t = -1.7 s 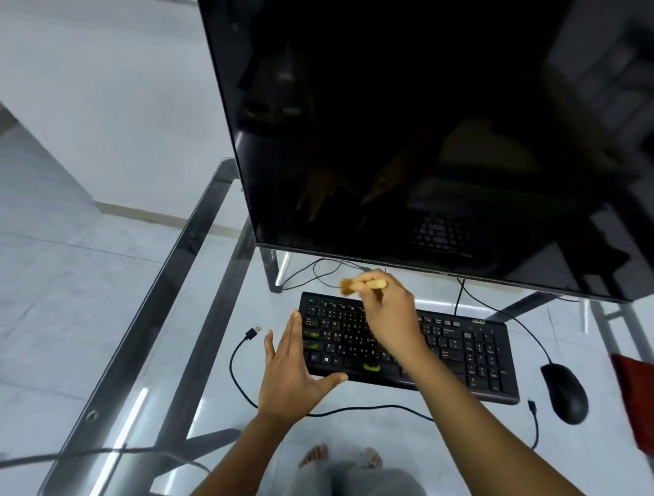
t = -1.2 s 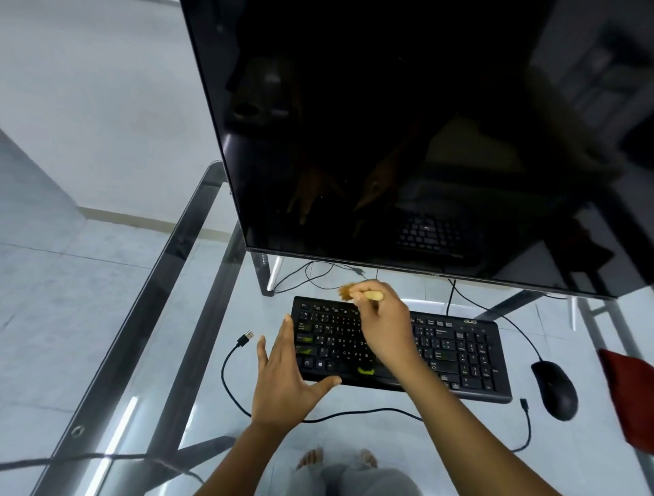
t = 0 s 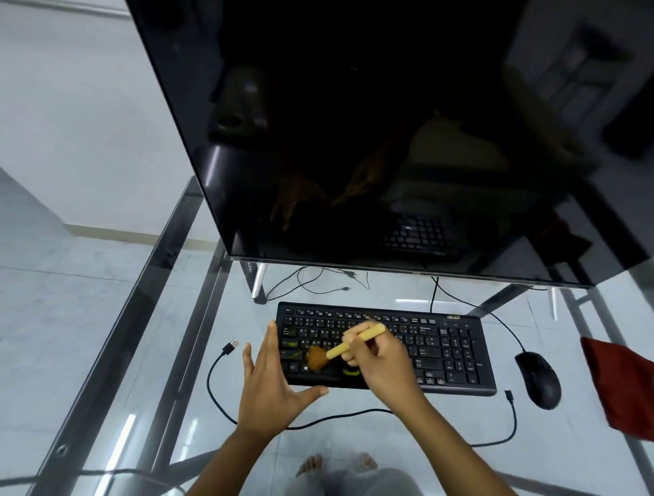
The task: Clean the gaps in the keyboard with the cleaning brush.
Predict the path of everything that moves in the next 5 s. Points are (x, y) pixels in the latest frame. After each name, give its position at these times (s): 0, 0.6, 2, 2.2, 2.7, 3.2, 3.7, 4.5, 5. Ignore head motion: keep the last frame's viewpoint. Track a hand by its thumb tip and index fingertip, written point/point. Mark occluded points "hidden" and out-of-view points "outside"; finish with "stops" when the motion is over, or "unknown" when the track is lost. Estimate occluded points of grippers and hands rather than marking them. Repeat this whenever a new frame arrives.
yellow cleaning brush: (345, 346) (348, 317) (425, 357) (416, 346) (419, 337) (447, 348) (465, 326) (520, 330) (533, 344)
left hand: (330, 386)/(273, 320) (329, 382)/(274, 319) (380, 388)/(347, 323) (379, 389)/(346, 324) (387, 386)/(348, 323) (401, 390)/(364, 327) (398, 381)/(364, 335) (440, 384)/(400, 330) (442, 383)/(401, 329)
right hand: (350, 336)/(345, 339) (351, 316)/(345, 315) (420, 348)/(420, 353) (409, 340)/(409, 344) (418, 328)/(414, 332) (439, 342)/(437, 345) (453, 329)/(447, 325) (510, 328)/(508, 329) (519, 342)/(513, 343)

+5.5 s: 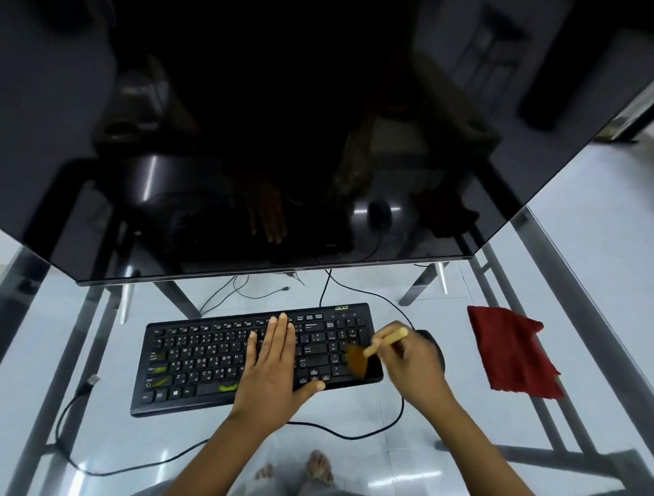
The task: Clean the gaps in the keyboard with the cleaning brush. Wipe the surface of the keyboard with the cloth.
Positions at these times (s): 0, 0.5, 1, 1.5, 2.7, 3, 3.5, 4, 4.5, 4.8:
yellow cleaning brush: (376, 347) (482, 322) (474, 352) (463, 356) stops
red cloth: (513, 352) (513, 352) (513, 352) (514, 345) (364, 321) (357, 317) (343, 339) (354, 325) (329, 349) (339, 352)
left hand: (324, 379)/(288, 329) (394, 356)/(374, 303) (463, 352)/(447, 309) (420, 339)/(405, 296) (310, 385)/(283, 306) (307, 388)/(281, 307) (284, 391)/(269, 309) stops
right hand: (380, 340)/(376, 345) (479, 332)/(486, 334) (469, 360)/(477, 356) (479, 328)/(484, 306) (339, 320)/(335, 302) (332, 317)/(332, 303) (287, 343)/(284, 329) (324, 327)/(315, 305) (281, 370)/(277, 337) (296, 380)/(289, 349)

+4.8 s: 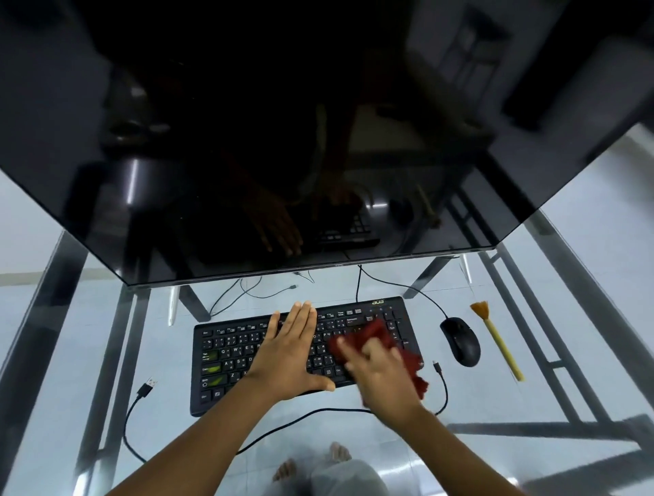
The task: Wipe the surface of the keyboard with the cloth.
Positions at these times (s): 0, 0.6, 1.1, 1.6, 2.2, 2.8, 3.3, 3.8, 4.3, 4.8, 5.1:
red cloth: (382, 343) (404, 338) (382, 316) (401, 323) (414, 353) (394, 314) (372, 349) (391, 345) (303, 358) (317, 324) (318, 322)
left hand: (339, 382)/(313, 303) (338, 383)/(313, 304) (340, 386)/(314, 304) (339, 385)/(313, 304) (340, 381)/(314, 301) (340, 381)/(314, 301) (339, 383)/(314, 303) (291, 392)/(266, 309) (283, 398)/(260, 314) stops
right hand: (349, 371)/(339, 342) (374, 337)/(368, 314) (369, 323)/(361, 308) (378, 324)/(381, 317) (410, 345)/(413, 321) (369, 309)/(366, 293) (360, 372)/(331, 352) (363, 365)/(356, 342) (302, 379)/(276, 371) (303, 320)/(303, 305) (308, 322)/(308, 305)

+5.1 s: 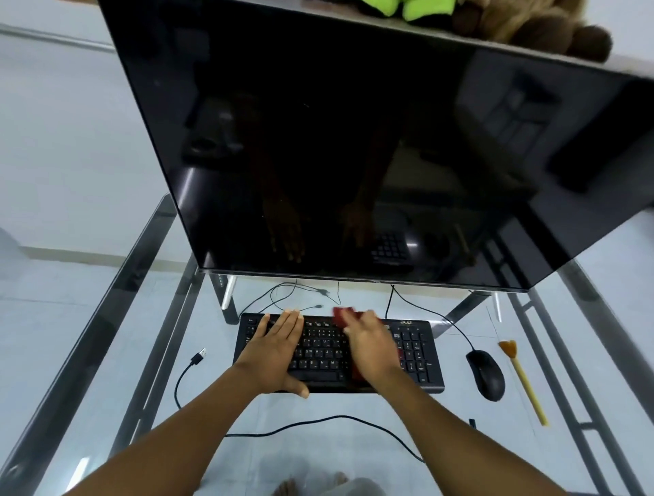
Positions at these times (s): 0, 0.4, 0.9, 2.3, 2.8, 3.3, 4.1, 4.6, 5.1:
red cloth: (354, 327) (366, 326) (367, 341) (275, 344) (291, 321) (289, 346) (331, 357) (341, 364) (270, 361)
left hand: (313, 389)/(302, 310) (314, 389)/(302, 309) (280, 385)/(253, 304) (268, 394)/(244, 310) (270, 392)/(242, 309) (268, 391)/(244, 306) (268, 395)/(246, 309) stops
right hand: (344, 326)/(345, 312) (358, 331)/(355, 308) (344, 348)/(341, 320) (260, 385)/(244, 376) (273, 326)/(262, 305) (284, 366)/(264, 352) (324, 387)/(305, 372) (331, 393)/(313, 376) (247, 384)/(237, 376)

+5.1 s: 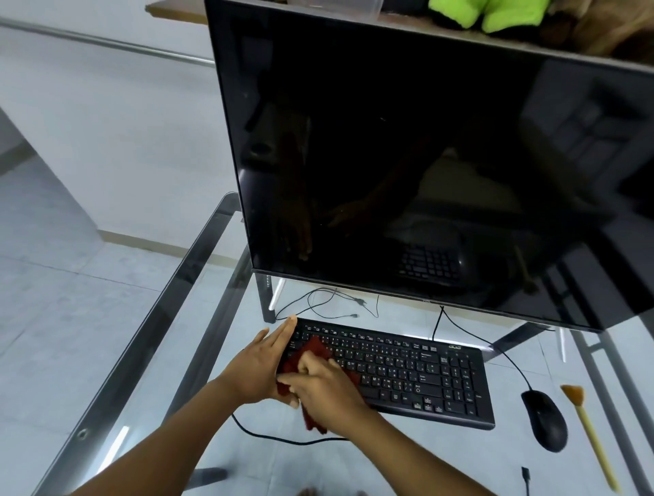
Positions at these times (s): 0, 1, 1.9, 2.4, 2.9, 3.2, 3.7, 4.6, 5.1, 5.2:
red cloth: (313, 368) (354, 335) (321, 356) (341, 334) (317, 367) (332, 360) (335, 348) (345, 373) (378, 386) (347, 379)
right hand: (290, 388)/(279, 379) (336, 336)/(332, 309) (294, 384)/(295, 383) (326, 336)/(314, 314) (296, 389)/(281, 376) (317, 371)/(303, 353) (319, 374)/(300, 355) (330, 421)/(307, 389) (370, 435)/(344, 402) (332, 429)/(309, 398)

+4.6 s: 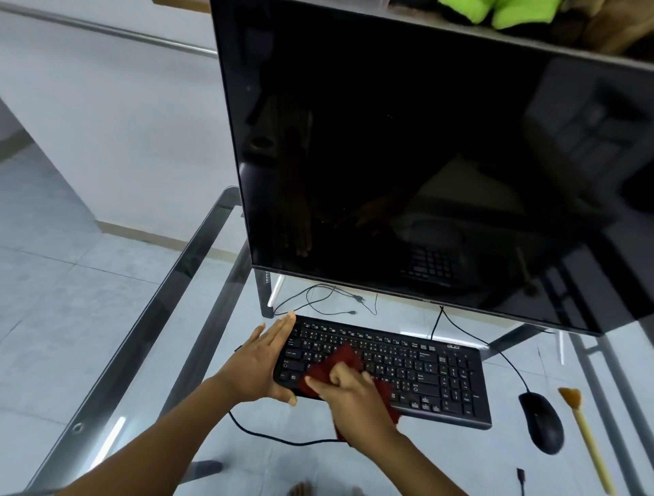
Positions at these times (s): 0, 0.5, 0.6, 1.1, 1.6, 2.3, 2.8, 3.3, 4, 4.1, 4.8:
red cloth: (343, 372) (377, 385) (345, 377) (389, 355) (319, 341) (323, 331) (348, 333) (332, 343) (411, 354) (426, 353) (426, 357)
left hand: (304, 402)/(292, 312) (303, 403)/(292, 311) (304, 405)/(293, 312) (303, 402)/(292, 311) (310, 391)/(279, 314) (305, 387)/(284, 331) (303, 387)/(281, 330) (303, 387)/(282, 328) (358, 371)/(349, 336) stops
right hand: (327, 420)/(306, 387) (367, 434)/(342, 401) (330, 428)/(307, 397) (369, 366)/(364, 334) (285, 365)/(301, 364) (312, 344)/(305, 316) (327, 338)/(325, 312) (323, 363)/(312, 332) (395, 362)/(394, 334) (405, 357)/(407, 328) (404, 355)/(400, 329)

